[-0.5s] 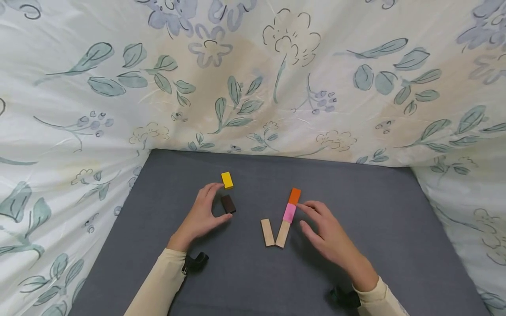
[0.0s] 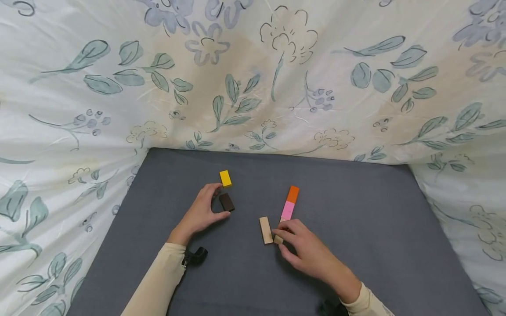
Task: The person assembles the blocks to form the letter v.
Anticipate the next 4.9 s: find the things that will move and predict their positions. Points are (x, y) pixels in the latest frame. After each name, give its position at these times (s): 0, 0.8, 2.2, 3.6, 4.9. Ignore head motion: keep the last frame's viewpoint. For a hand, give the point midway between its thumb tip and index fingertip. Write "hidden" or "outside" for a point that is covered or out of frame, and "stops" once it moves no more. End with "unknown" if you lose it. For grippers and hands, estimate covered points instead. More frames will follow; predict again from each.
dark brown block: (227, 202) (227, 202) (226, 201) (235, 198) (244, 196)
left hand: (227, 200) (229, 201) (230, 202) (239, 199) (247, 198)

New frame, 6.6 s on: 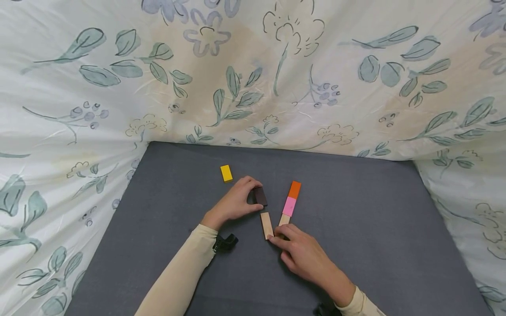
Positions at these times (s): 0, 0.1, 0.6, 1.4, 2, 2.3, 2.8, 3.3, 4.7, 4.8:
left hand: (264, 197) (264, 198) (266, 201) (267, 203) (267, 204) (267, 204) (266, 201) (253, 191) (227, 170) (227, 170)

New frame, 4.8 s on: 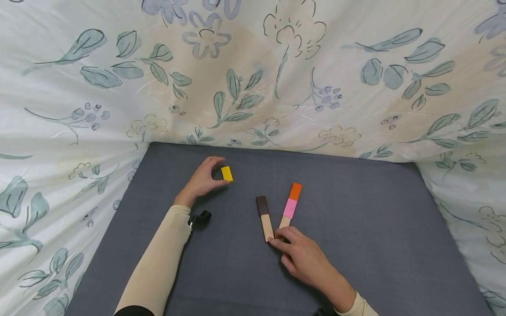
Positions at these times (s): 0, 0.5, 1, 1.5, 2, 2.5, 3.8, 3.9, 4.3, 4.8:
yellow block: (227, 174) (227, 174) (227, 174) (227, 173) (229, 174) (233, 174) (247, 176) (247, 176) (252, 178) (256, 181)
left hand: (228, 171) (229, 172) (229, 173) (229, 174) (231, 175) (235, 174) (248, 177) (249, 177) (255, 179) (258, 181)

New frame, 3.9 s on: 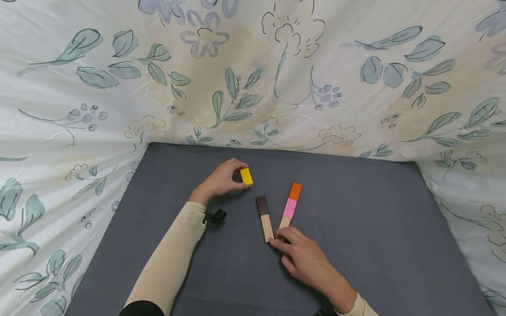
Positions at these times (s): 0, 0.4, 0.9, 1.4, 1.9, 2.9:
yellow block: (247, 176) (252, 178) (256, 181) (258, 184) stops
left hand: (249, 177) (254, 179) (258, 181) (260, 184) stops

